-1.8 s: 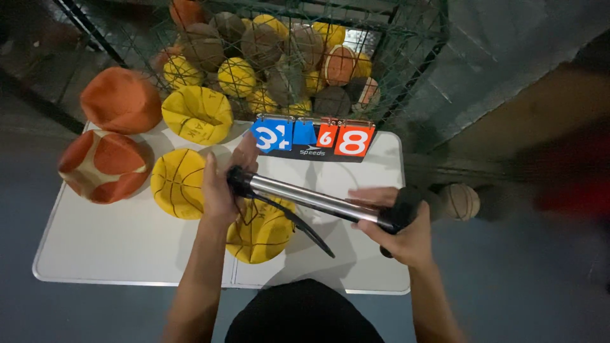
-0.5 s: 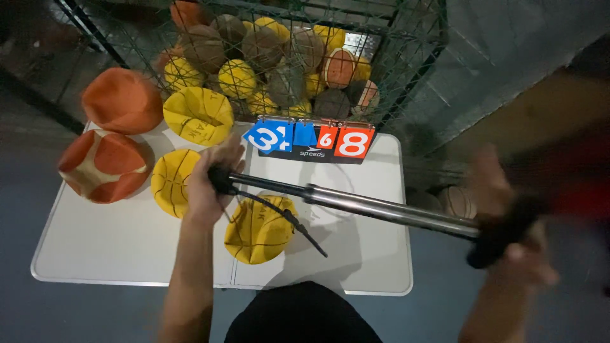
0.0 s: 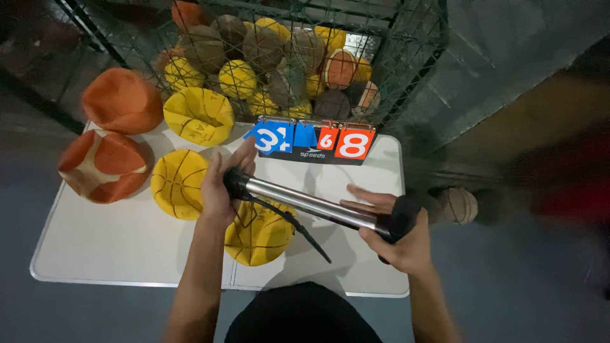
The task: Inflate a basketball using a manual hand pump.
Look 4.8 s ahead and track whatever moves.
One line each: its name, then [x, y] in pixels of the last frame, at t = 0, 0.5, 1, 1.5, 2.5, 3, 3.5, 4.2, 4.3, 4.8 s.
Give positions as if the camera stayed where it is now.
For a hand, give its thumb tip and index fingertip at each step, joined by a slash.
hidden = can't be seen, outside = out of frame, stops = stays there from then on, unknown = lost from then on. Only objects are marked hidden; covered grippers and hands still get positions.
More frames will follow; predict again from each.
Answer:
silver and black hand pump: [319, 207] [319, 212] [387, 220] [368, 212] [322, 212] [382, 219] [365, 214] [323, 208] [323, 208] [344, 212]
left hand: [213, 151]/[251, 139] [231, 159]/[253, 182] [197, 156]/[219, 177] [199, 150]/[244, 137] [230, 155]/[254, 180] [193, 153]/[218, 178] [203, 156]/[253, 139] [230, 150]/[258, 177] [231, 150]/[256, 177] [212, 150]/[234, 175]
right hand: [357, 233]/[360, 194] [369, 230]/[367, 218] [482, 245]/[480, 231] [464, 213]/[455, 187] [372, 231]/[367, 220] [477, 240]/[475, 224] [460, 187]/[464, 174] [367, 231]/[363, 215] [368, 230]/[365, 214] [415, 232]/[409, 217]

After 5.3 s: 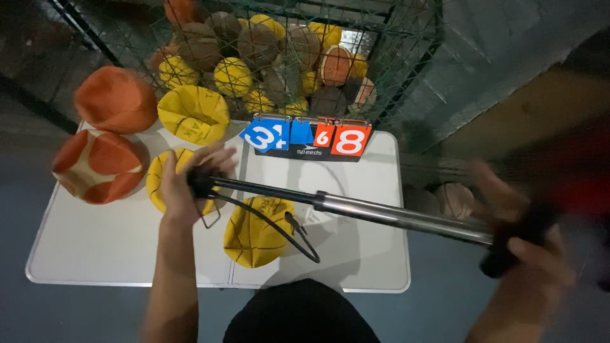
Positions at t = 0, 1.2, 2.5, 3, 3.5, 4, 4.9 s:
silver and black hand pump: [381, 213] [318, 207] [323, 198] [317, 199] [377, 216] [345, 213] [318, 211]
left hand: [175, 150]/[212, 153] [225, 152]/[248, 176] [202, 148]/[253, 140] [226, 152]/[251, 173] [179, 159]/[206, 179] [188, 160]/[244, 143] [230, 171]/[246, 185]
right hand: [488, 223]/[490, 197] [372, 226]/[370, 212] [368, 219]/[376, 175] [370, 210]/[367, 199] [477, 234]/[478, 218] [440, 209]/[434, 177] [372, 226]/[367, 213]

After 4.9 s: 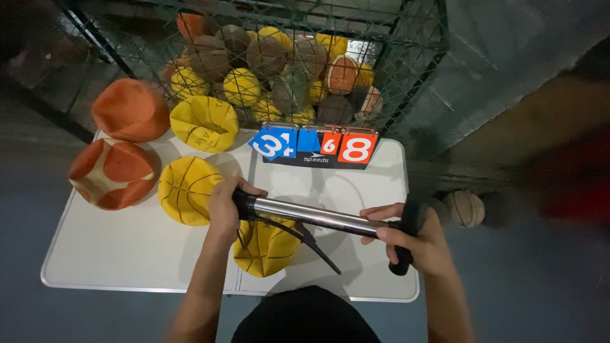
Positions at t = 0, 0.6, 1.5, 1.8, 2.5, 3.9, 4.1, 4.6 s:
silver and black hand pump: [324, 217] [382, 230] [324, 211] [329, 212] [382, 225] [337, 215] [357, 218] [380, 224]
left hand: [238, 177]/[254, 191] [171, 167]/[204, 189] [216, 150]/[244, 165] [237, 154]/[264, 171] [172, 155]/[201, 175] [214, 155]/[236, 178] [185, 153]/[207, 177] [189, 158]/[210, 169]
right hand: [378, 231]/[372, 218] [511, 237]/[503, 224] [377, 234]/[372, 212] [389, 225]/[388, 220] [504, 257]/[495, 232] [408, 230]/[408, 219] [450, 234]/[449, 223] [471, 222]/[470, 203]

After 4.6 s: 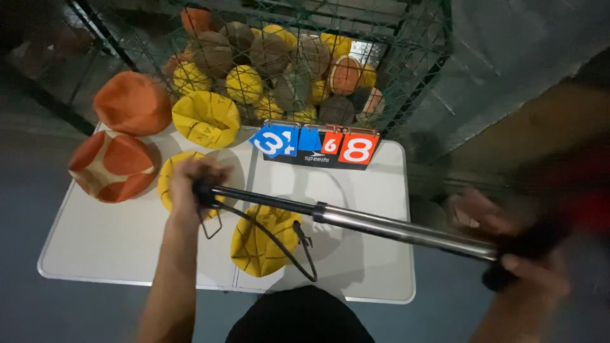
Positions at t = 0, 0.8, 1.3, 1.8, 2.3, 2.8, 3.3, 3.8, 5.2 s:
silver and black hand pump: [381, 227] [322, 213] [351, 216] [379, 223] [332, 217] [329, 214] [379, 226] [353, 215] [390, 225]
left hand: [192, 155]/[212, 166] [234, 156]/[269, 176] [219, 163]/[228, 176] [195, 163]/[209, 157] [227, 151]/[266, 142] [232, 162]/[247, 176] [188, 167]/[201, 176] [198, 160]/[245, 138] [183, 155]/[204, 170]
right hand: [471, 228]/[470, 209] [372, 225]/[366, 214] [434, 234]/[423, 219] [505, 237]/[504, 221] [383, 250]/[386, 196] [385, 236]/[378, 220] [487, 247]/[483, 230] [475, 274]/[454, 223] [528, 253]/[530, 242]

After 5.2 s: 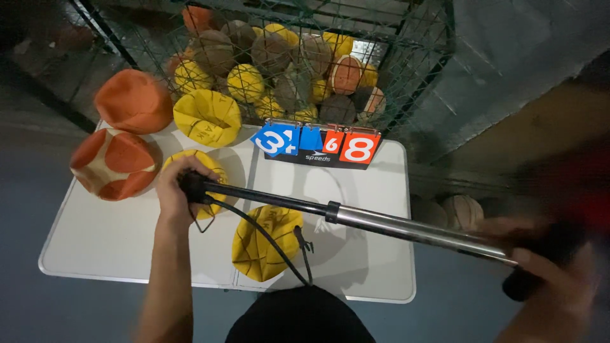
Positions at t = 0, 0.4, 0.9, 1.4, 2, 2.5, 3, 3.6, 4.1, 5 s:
silver and black hand pump: [391, 227] [349, 222] [334, 217] [354, 218] [389, 229] [336, 216] [330, 219] [384, 228] [362, 225] [329, 215]
left hand: [183, 157]/[204, 171] [197, 159]/[243, 141] [253, 155]/[272, 180] [233, 159]/[248, 177] [178, 159]/[210, 160] [214, 166]/[260, 144] [253, 165]/[266, 187] [192, 159]/[209, 177] [208, 159]/[246, 150] [242, 157]/[260, 182]
right hand: [530, 254]/[532, 243] [449, 268]/[436, 226] [383, 239]/[379, 223] [419, 241]/[420, 226] [549, 208]/[553, 177] [400, 256]/[407, 191] [384, 239]/[381, 225] [514, 249]/[500, 251] [494, 293]/[465, 238] [385, 237]/[380, 221]

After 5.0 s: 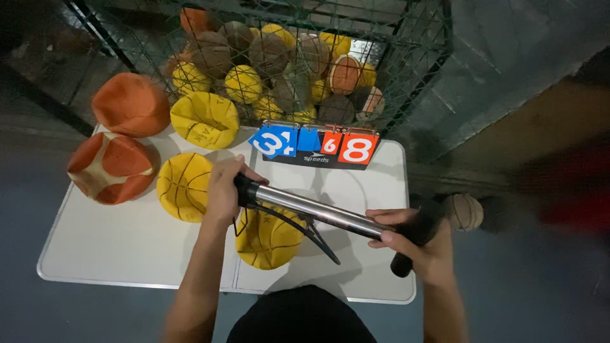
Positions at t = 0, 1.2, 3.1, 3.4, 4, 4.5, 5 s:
silver and black hand pump: [329, 214] [338, 221] [340, 215] [328, 214] [339, 217] [389, 226] [338, 220]
left hand: [241, 156]/[260, 181] [237, 169]/[254, 137] [185, 152]/[241, 125] [212, 152]/[248, 165] [240, 159]/[256, 178] [185, 153]/[204, 172] [192, 157]/[246, 135]
right hand: [385, 236]/[380, 220] [413, 246]/[416, 175] [441, 229]/[435, 165] [378, 242]/[376, 215] [404, 244]/[403, 228] [507, 245]/[495, 234] [409, 247]/[411, 184]

